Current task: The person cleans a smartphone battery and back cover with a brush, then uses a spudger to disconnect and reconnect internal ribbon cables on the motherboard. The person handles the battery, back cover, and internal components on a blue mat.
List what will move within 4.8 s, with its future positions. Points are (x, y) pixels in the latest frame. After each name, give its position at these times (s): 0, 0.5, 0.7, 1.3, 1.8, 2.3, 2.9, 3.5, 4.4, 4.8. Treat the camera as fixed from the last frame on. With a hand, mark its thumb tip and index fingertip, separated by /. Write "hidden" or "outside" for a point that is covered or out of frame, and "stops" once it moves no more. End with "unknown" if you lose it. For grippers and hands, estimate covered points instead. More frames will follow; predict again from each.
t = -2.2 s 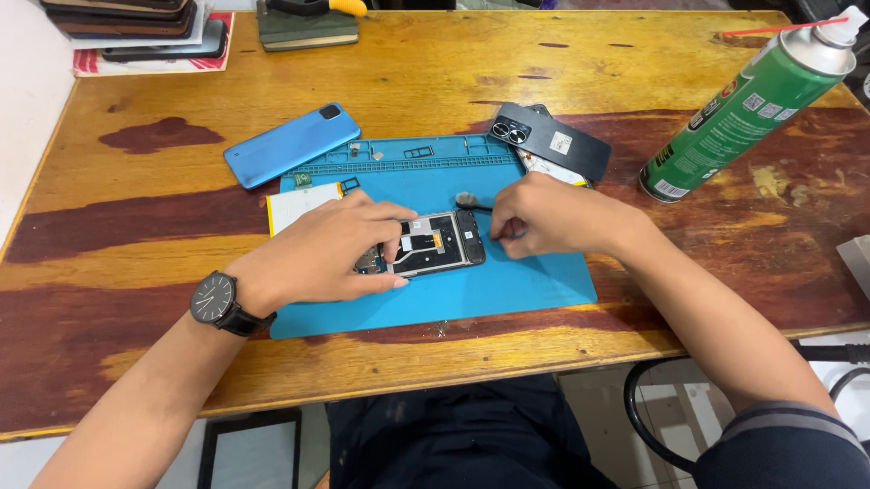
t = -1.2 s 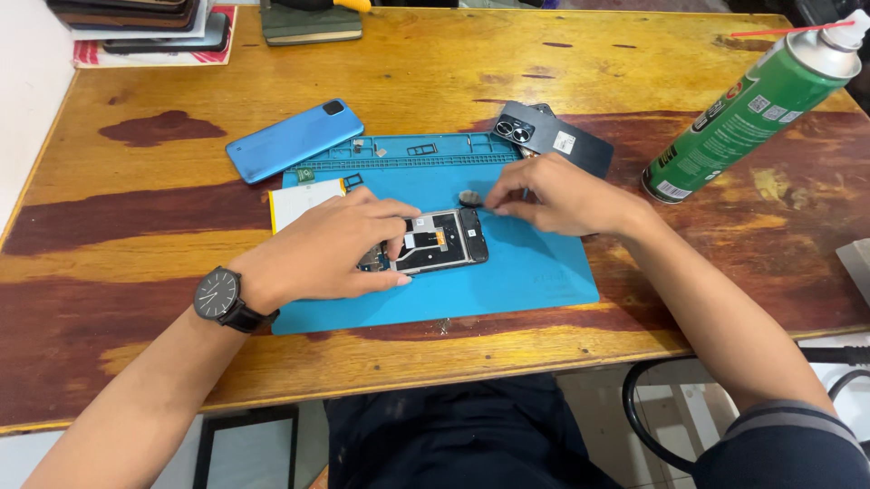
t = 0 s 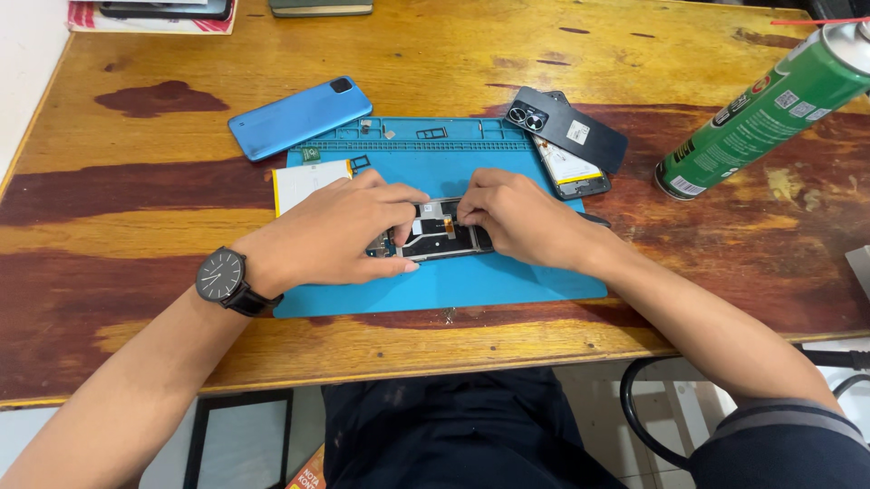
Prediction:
left hand: (409, 272)/(385, 246) (411, 272)/(385, 249) (411, 271)/(387, 247) (415, 274)/(384, 250) (414, 276)/(386, 249) (436, 285)/(453, 225) (446, 229)/(440, 223) stops

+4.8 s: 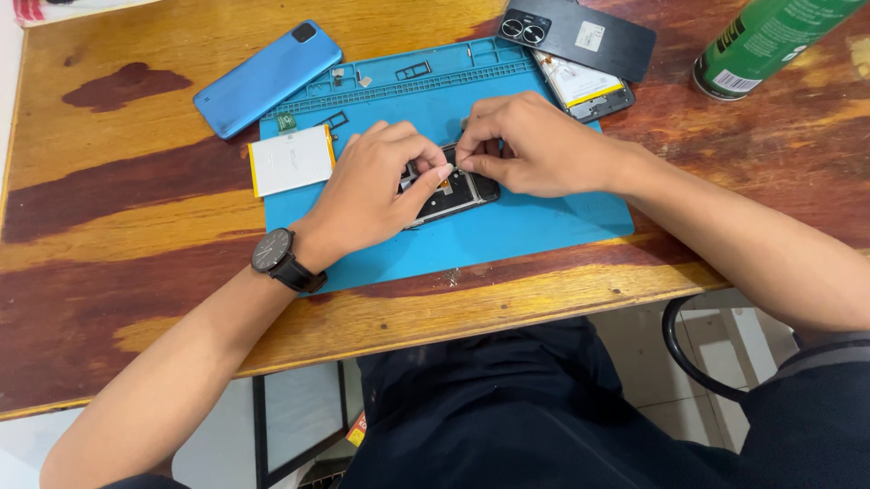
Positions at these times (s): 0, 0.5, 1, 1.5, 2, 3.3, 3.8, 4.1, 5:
small strip of adhesive tape: hidden hidden hidden (456, 141) (455, 162) hidden hidden hidden hidden
left hand: (445, 175)/(436, 174) (443, 174)/(434, 170) (443, 167)/(435, 159) (445, 172)/(442, 157) (447, 172)/(444, 162) (448, 179)/(449, 169) (447, 181)/(446, 177) (449, 194)/(446, 171) (451, 205)/(450, 172)
right hand: (471, 169)/(466, 163) (470, 168)/(465, 162) (462, 181)/(444, 165) (467, 143)/(455, 139) (476, 165)/(462, 157) (473, 173)/(466, 166) (474, 176)/(466, 168) (475, 174)/(465, 163) (480, 174)/(470, 168)

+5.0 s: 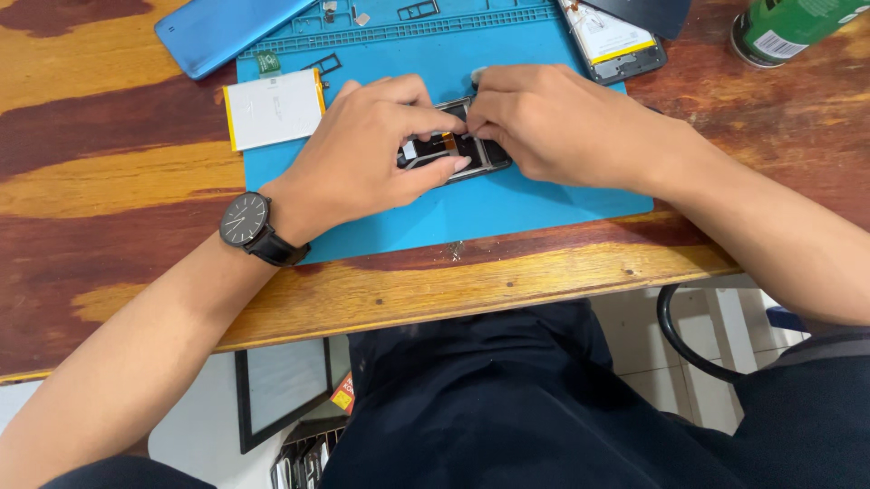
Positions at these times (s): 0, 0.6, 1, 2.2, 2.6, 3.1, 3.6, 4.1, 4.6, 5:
left hand: (458, 171)/(457, 133) (460, 171)/(458, 131) (460, 169)/(460, 125) (459, 172)/(457, 130) (457, 175)/(452, 135) (444, 204)/(457, 143) (440, 196)/(469, 149) (464, 175)/(464, 134) (449, 200)/(469, 148) (446, 197)/(466, 144)
right hand: (492, 137)/(481, 129) (487, 136)/(474, 130) (496, 134)/(473, 124) (502, 140)/(476, 128) (489, 147)/(483, 141) (496, 107)/(477, 105) (489, 116)/(485, 107) (473, 123)/(469, 112) stops

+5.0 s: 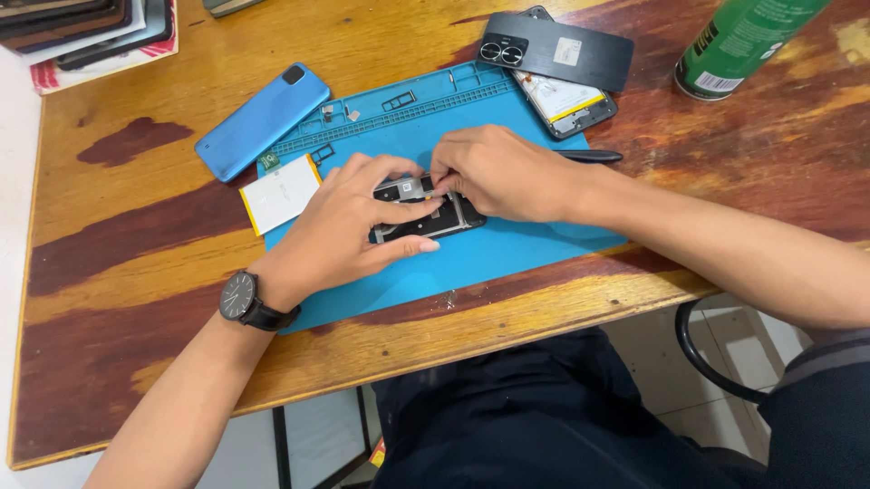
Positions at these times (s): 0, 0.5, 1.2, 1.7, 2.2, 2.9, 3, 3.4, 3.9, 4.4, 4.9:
black cleaning brush: (574, 155) (574, 155) (574, 155) (574, 155) (574, 155) (574, 155) (574, 155) (574, 155) (548, 150) (523, 145) (499, 140)
small strip of adhesive tape: hidden hidden hidden hidden hidden hidden hidden hidden (448, 193) (445, 167) (481, 176)
left hand: (428, 254)/(440, 208) (429, 253)/(437, 215) (425, 253)/(430, 221) (424, 250)/(428, 220) (424, 249)/(431, 217) (426, 249)/(432, 218) (425, 251)/(433, 216) (424, 250)/(432, 216) (410, 244)/(389, 226) (407, 253)/(390, 190) (401, 256)/(388, 191)
right hand: (449, 189)/(445, 179) (447, 196)/(450, 186) (446, 197)/(447, 191) (448, 199)/(449, 193) (447, 201)/(448, 196) (445, 201)/(448, 194) (445, 198)/(448, 191) (441, 193)/(442, 186) (452, 185)/(437, 173) (452, 157)/(442, 148) (511, 148)/(517, 132)

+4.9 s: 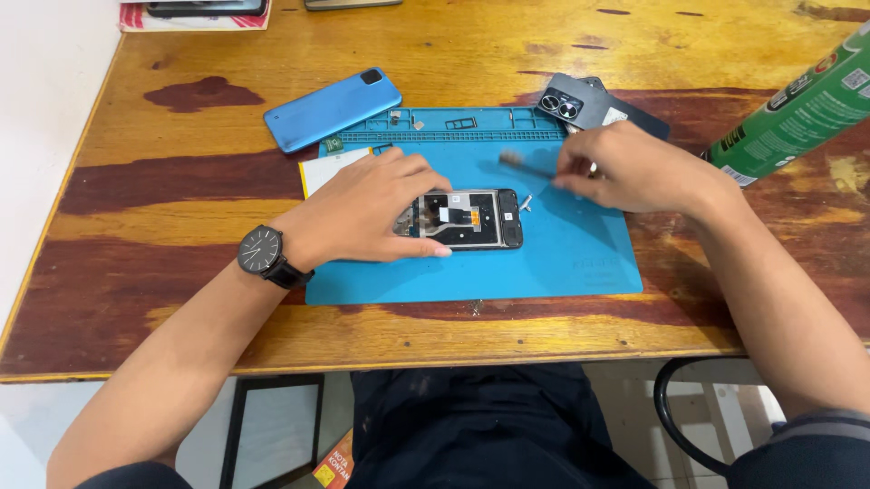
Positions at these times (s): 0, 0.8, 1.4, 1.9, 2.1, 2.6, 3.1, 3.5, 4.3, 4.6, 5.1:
black cleaning brush: (555, 175) (533, 218) (513, 232) (534, 222) (536, 220) (538, 222) (534, 222) (533, 221) (519, 231) stops
left hand: (445, 257)/(444, 195) (432, 221)/(421, 213) (437, 224)/(421, 217) (443, 241)/(440, 206) (439, 243)/(443, 205) (439, 243)/(442, 196) (443, 243)/(442, 195) (442, 244)/(443, 197) (442, 242)/(448, 195) stops
right hand: (559, 185)/(565, 173) (520, 226)/(536, 232) (509, 232)/(522, 236) (540, 224)/(557, 223) (537, 225)/(556, 225) (535, 226)/(553, 226) (533, 226)/(550, 226) (531, 225)/(549, 225) (526, 227)/(536, 232) (521, 231)/(527, 234) (521, 230)/(544, 236)

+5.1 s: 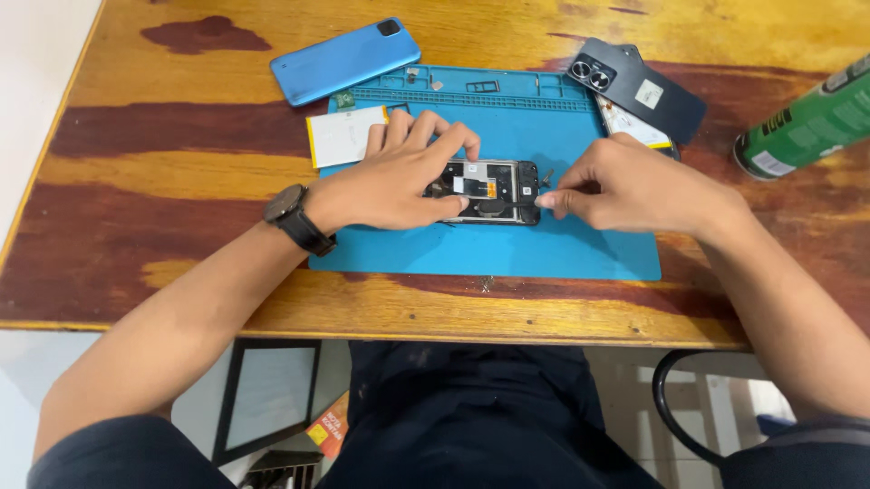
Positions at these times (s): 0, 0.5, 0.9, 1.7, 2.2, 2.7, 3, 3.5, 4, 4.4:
black cleaning brush: (538, 204) (554, 178) (541, 194) (512, 185) (503, 199) (523, 177) (526, 167) (499, 186) (503, 188) (522, 170)
left hand: (457, 210)/(471, 163) (451, 211)/(465, 157) (447, 212)/(461, 157) (425, 235)/(436, 190) (428, 236)/(416, 198) (428, 236)/(417, 196) (429, 233)/(416, 201) (425, 228)/(421, 211) stops
right hand: (543, 208)/(565, 216) (553, 183)/(613, 181) (539, 197)/(597, 203) (517, 196)/(568, 201) (513, 202)/(550, 201) (524, 183)/(573, 192) (528, 180)/(578, 191) (509, 195)/(550, 196) (514, 190)/(555, 195) (527, 175)/(570, 183)

